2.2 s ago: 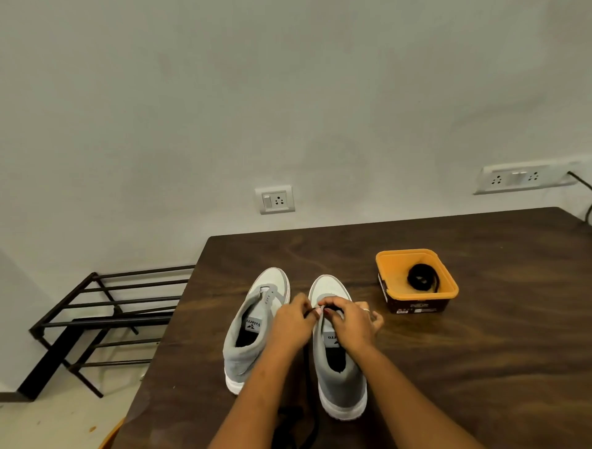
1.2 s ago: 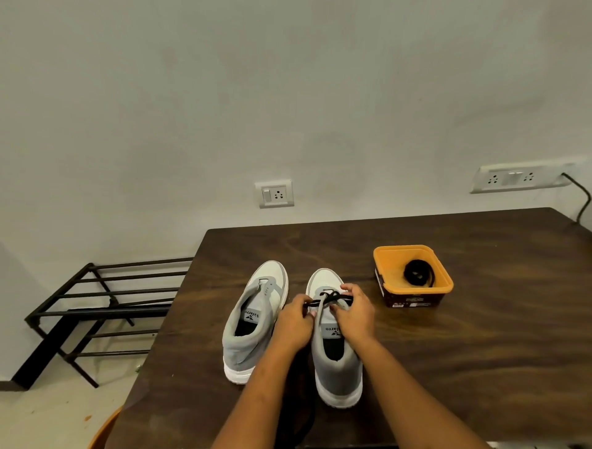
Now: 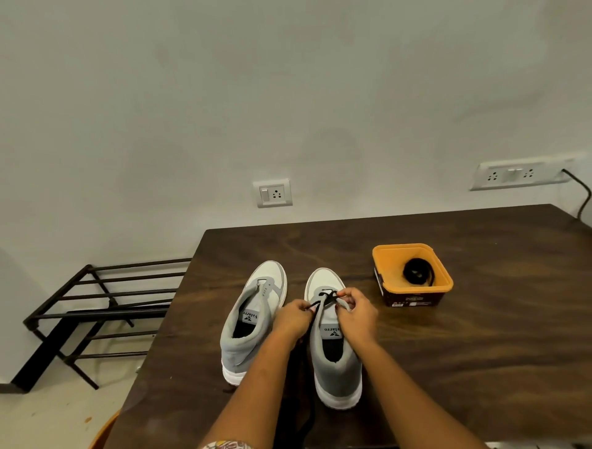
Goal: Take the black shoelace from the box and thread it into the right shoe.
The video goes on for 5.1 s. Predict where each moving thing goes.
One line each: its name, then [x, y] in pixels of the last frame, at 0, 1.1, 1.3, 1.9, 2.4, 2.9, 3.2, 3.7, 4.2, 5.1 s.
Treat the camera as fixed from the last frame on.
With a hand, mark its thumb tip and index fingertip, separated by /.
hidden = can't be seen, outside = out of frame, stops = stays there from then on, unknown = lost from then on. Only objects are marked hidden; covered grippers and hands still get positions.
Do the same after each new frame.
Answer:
black shoelace: [313, 308] [318, 295] [319, 292] [319, 302] [311, 304] [317, 318] [314, 323] [287, 323] stops
left hand: [315, 306]/[316, 310] [290, 247]/[287, 230] [263, 264]/[267, 254] [336, 238]/[334, 243] [285, 271]/[283, 279] [337, 269]/[343, 273] [320, 293]/[324, 293] [331, 294]/[335, 291] [334, 295]/[333, 296] [338, 296]/[337, 301]
right hand: [342, 308]/[336, 297] [362, 254]/[355, 253] [402, 272]/[400, 263] [333, 260]/[318, 250] [352, 268]/[350, 271] [334, 276]/[328, 275] [327, 313]/[334, 297] [347, 304]/[339, 304] [347, 304]/[345, 310] [345, 303]/[343, 301]

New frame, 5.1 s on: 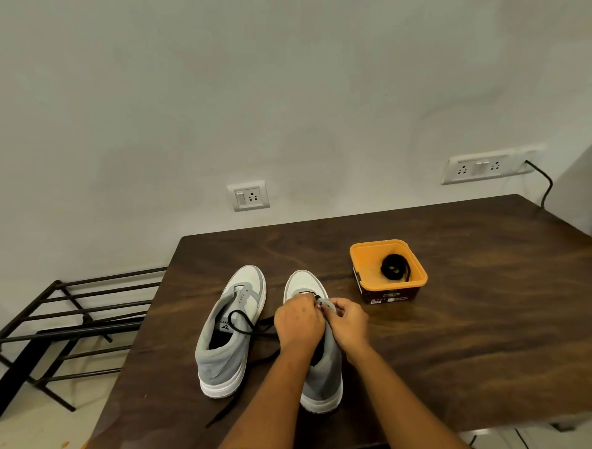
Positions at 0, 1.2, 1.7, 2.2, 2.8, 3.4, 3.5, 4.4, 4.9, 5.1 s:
black shoelace: [264, 330] [263, 330] [315, 302] [316, 303] [307, 311] [321, 315] [320, 313] [324, 314] [325, 311] [330, 315]
left hand: [315, 298]/[314, 303] [314, 299]/[317, 301] [311, 300]/[313, 293] [303, 303]/[309, 298] [306, 328]/[275, 296] [301, 322]/[295, 305] [300, 321]/[299, 307] [302, 333]/[299, 301] [288, 331]/[296, 300] [287, 329]/[295, 300]
right hand: [322, 304]/[321, 303] [327, 297]/[320, 298] [361, 285]/[354, 280] [333, 292]/[336, 307] [324, 311]/[329, 321] [368, 259]/[363, 269] [344, 287]/[345, 296] [377, 283]/[372, 288] [352, 304]/[353, 323] [351, 312]/[351, 326]

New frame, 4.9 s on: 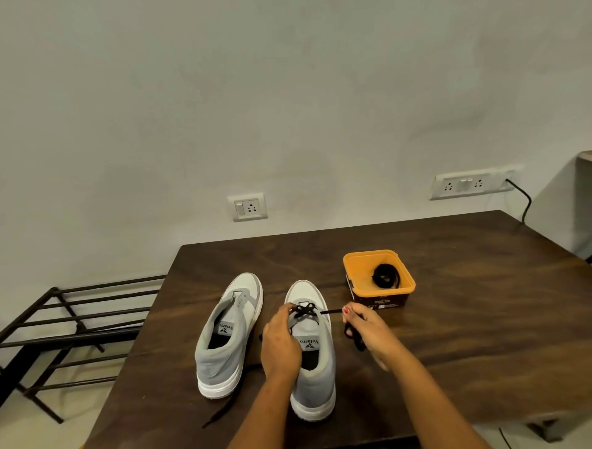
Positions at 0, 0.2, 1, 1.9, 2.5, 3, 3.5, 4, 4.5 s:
black shoelace: [319, 313] [324, 316] [309, 317] [311, 314] [303, 316] [314, 314] [349, 332] [326, 327] [293, 322]
left hand: [283, 333]/[292, 304] [282, 332]/[291, 304] [308, 325]/[295, 320] [283, 324]/[290, 325] [275, 335]/[280, 344] [312, 306]/[310, 287] [324, 339]/[337, 325] [301, 335]/[293, 320] [283, 306]/[299, 299]
right hand: [344, 306]/[345, 324] [343, 313]/[343, 326] [309, 324]/[310, 318] [334, 310]/[325, 314] [336, 314]/[327, 333] [307, 298]/[302, 300] [375, 295]/[376, 297] [355, 308]/[335, 308] [309, 325]/[311, 319]

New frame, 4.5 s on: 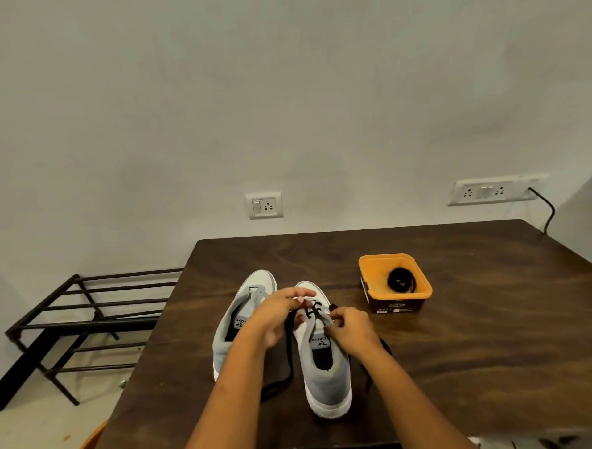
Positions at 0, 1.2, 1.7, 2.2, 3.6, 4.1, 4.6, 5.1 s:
black shoelace: [310, 319] [316, 312] [321, 311] [331, 310] [346, 320] [342, 317] [347, 324] [356, 327]
left hand: [301, 304]/[316, 297] [317, 284]/[328, 287] [314, 311]/[316, 312] [319, 310]/[320, 312] [318, 319]/[298, 306] [315, 321]/[275, 318] [316, 322]/[287, 313] [309, 320]/[301, 312]
right hand: [324, 324]/[327, 318] [319, 295]/[317, 294] [328, 322]/[325, 317] [333, 323]/[328, 321] [409, 274]/[402, 274] [353, 295]/[342, 303] [355, 280]/[354, 291] [360, 304]/[370, 324]

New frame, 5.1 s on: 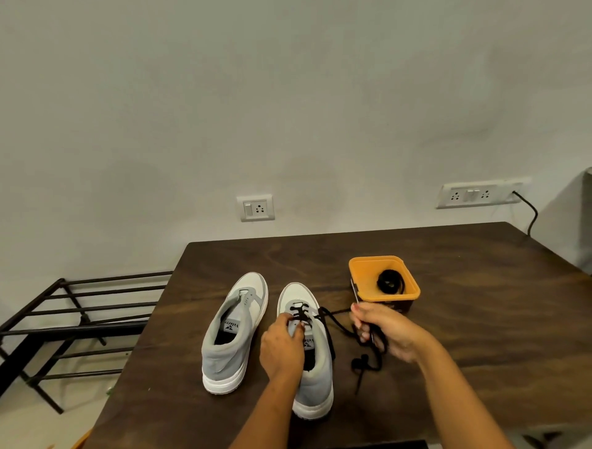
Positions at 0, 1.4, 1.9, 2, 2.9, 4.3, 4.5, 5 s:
grey and white sneaker: [308, 352] [297, 342] stops
black shoelace: [344, 329] [348, 330] [338, 328] [343, 327] [330, 336] [331, 356] [331, 357] [331, 362]
left hand: [298, 322]/[291, 314] [314, 301]/[314, 284] [316, 348]/[322, 350] [321, 352]/[321, 349] [298, 298]/[303, 307] [280, 316]/[284, 318] stops
right hand: [348, 306]/[358, 325] [346, 290]/[346, 298] [382, 236]/[375, 243] [369, 228]/[359, 231] [338, 288]/[307, 261] [297, 302]/[293, 306] [294, 296]/[296, 300] [292, 317]/[287, 316]

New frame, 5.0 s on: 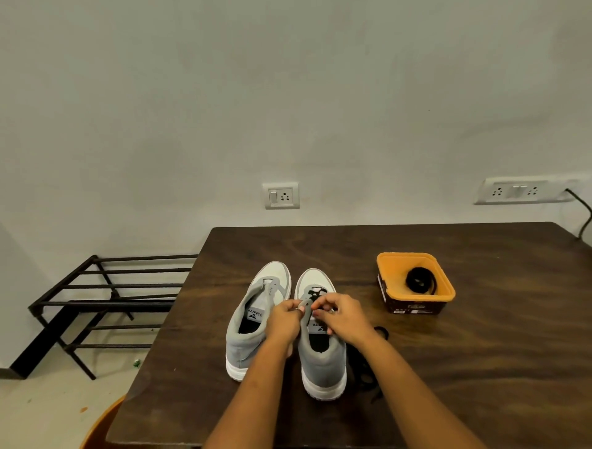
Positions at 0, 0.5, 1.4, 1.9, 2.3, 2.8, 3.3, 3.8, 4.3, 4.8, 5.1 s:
black shoelace: [358, 361] [369, 341] [367, 341] [367, 342] [368, 343] [317, 299] [318, 303] [299, 301] [308, 308] [321, 308] [304, 307]
left hand: [302, 310]/[308, 310] [304, 308]/[309, 307] [307, 319]/[309, 313] [303, 311]/[308, 310] [300, 312]/[311, 308] [275, 272]/[284, 267] [312, 307]/[304, 321] [225, 249]/[236, 254] [273, 309]/[261, 303] [304, 305]/[303, 302] [284, 284]/[288, 282]
right hand: [318, 311]/[313, 310] [315, 312]/[308, 309] [319, 298]/[320, 300] [313, 299]/[312, 303] [317, 300]/[314, 301] [316, 301]/[315, 302] [327, 306]/[325, 289] [336, 317]/[329, 297] [327, 314]/[332, 300] [325, 316]/[338, 307] [330, 318]/[339, 305]

